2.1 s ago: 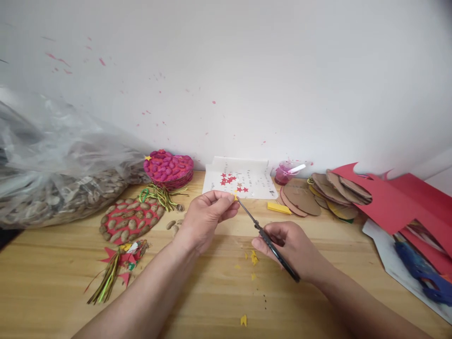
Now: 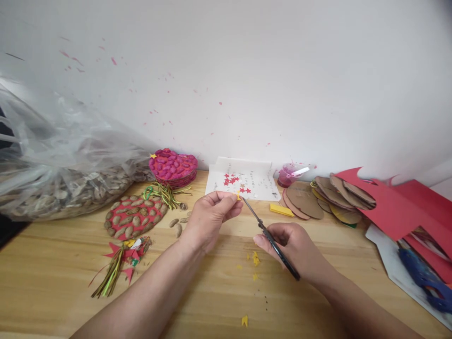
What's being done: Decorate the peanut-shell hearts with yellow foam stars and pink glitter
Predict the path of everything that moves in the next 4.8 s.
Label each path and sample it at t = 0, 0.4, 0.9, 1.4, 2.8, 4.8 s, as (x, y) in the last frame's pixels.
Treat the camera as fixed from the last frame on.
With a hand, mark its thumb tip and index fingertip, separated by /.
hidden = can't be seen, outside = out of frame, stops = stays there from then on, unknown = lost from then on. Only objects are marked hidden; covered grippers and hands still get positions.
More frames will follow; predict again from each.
black scissors: (269, 237) (270, 240) (269, 238) (269, 238) (285, 244) (333, 255)
yellow foam star cutout: (239, 198) (239, 198) (240, 200) (240, 200) (243, 209) (255, 222)
left hand: (243, 193)/(235, 200) (245, 195)/(237, 201) (245, 196)/(237, 202) (245, 196)/(237, 202) (246, 207)/(239, 209) (264, 230)/(251, 221)
right hand: (251, 240)/(276, 251) (251, 244)/(278, 250) (251, 243)/(277, 250) (251, 243)/(275, 251) (268, 253)/(293, 251) (341, 258)/(332, 254)

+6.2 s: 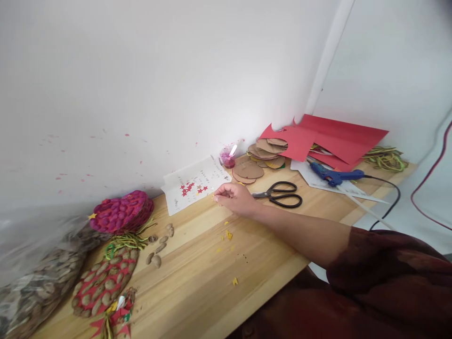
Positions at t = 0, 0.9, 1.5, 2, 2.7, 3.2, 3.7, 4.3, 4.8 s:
yellow foam star cutout: (215, 196) (203, 234) (196, 237) (189, 237) (227, 201) (225, 204) (224, 206) (207, 201) (209, 205)
pile of yellow foam scraps: (227, 235) (227, 235) (227, 235) (218, 261) hidden hidden hidden (135, 294) (135, 294)
right hand: (214, 198)/(215, 198) (205, 236)/(207, 237) (202, 226)/(207, 226) (191, 232)/(194, 231) (222, 204)/(228, 203) (221, 207)/(227, 205) (220, 209)/(227, 207) (204, 203)/(210, 203) (210, 203)/(211, 205)

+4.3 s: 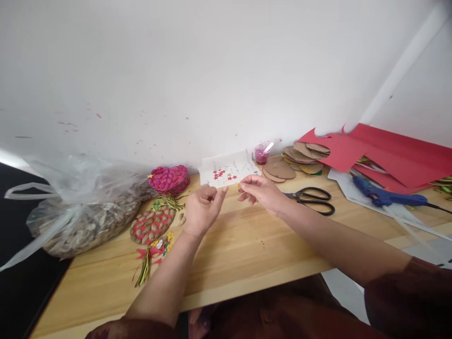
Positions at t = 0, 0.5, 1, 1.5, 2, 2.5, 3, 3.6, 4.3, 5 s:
yellow foam star cutout: (239, 185) (239, 189) stops
left hand: (227, 190)/(222, 202) (237, 193)/(237, 192) (238, 191)/(237, 195) (240, 191)/(239, 196) (241, 192)/(239, 197) (243, 194)/(242, 194) (239, 193)/(238, 198) (241, 195)/(240, 199) (240, 193)/(239, 197) (241, 193)/(240, 195)
right hand: (237, 186)/(241, 188) (241, 188)/(241, 190) (238, 192)/(239, 192) (238, 191)/(242, 198) (238, 193)/(244, 201) (243, 194)/(248, 195) (239, 194)/(244, 197) (238, 196)/(243, 203) (244, 195)/(246, 197) (239, 193)/(245, 197)

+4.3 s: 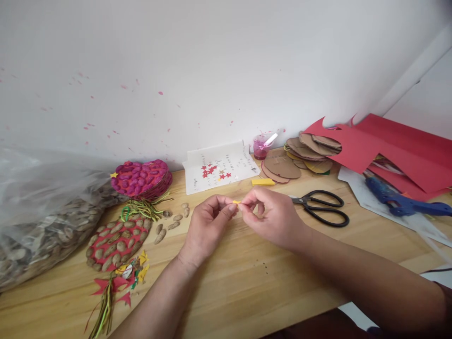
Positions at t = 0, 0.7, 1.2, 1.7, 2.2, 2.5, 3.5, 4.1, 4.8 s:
right hand: (243, 206)/(246, 209) (237, 205)/(244, 209) (245, 205)/(247, 211) (234, 208)/(240, 211) (242, 202)/(247, 203) (245, 204)/(248, 208) (242, 204)/(248, 206) (236, 203)/(241, 208) (234, 205)/(242, 204)

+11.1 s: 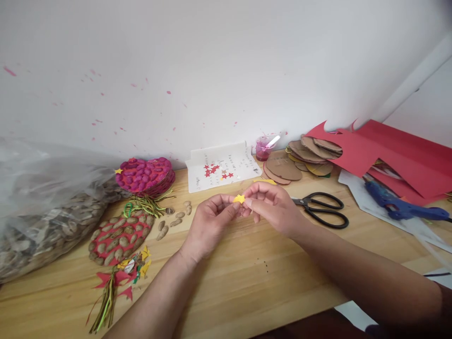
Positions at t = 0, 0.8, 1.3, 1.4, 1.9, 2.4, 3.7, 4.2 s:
yellow foam star cutout: (239, 199) (237, 198) (241, 183) (243, 171) (232, 166) (230, 168) stops
left hand: (243, 203)/(242, 205) (242, 201)/(239, 204) (239, 205)/(236, 197) (240, 211)/(241, 203) (243, 220)/(248, 212) (243, 223)/(247, 213) (132, 190)/(121, 189) (142, 188)/(139, 191)
right hand: (241, 200)/(244, 199) (237, 199)/(243, 200) (242, 183)/(245, 185) (243, 172)/(246, 173) (231, 164)/(235, 164) (226, 157)/(229, 157) unknown

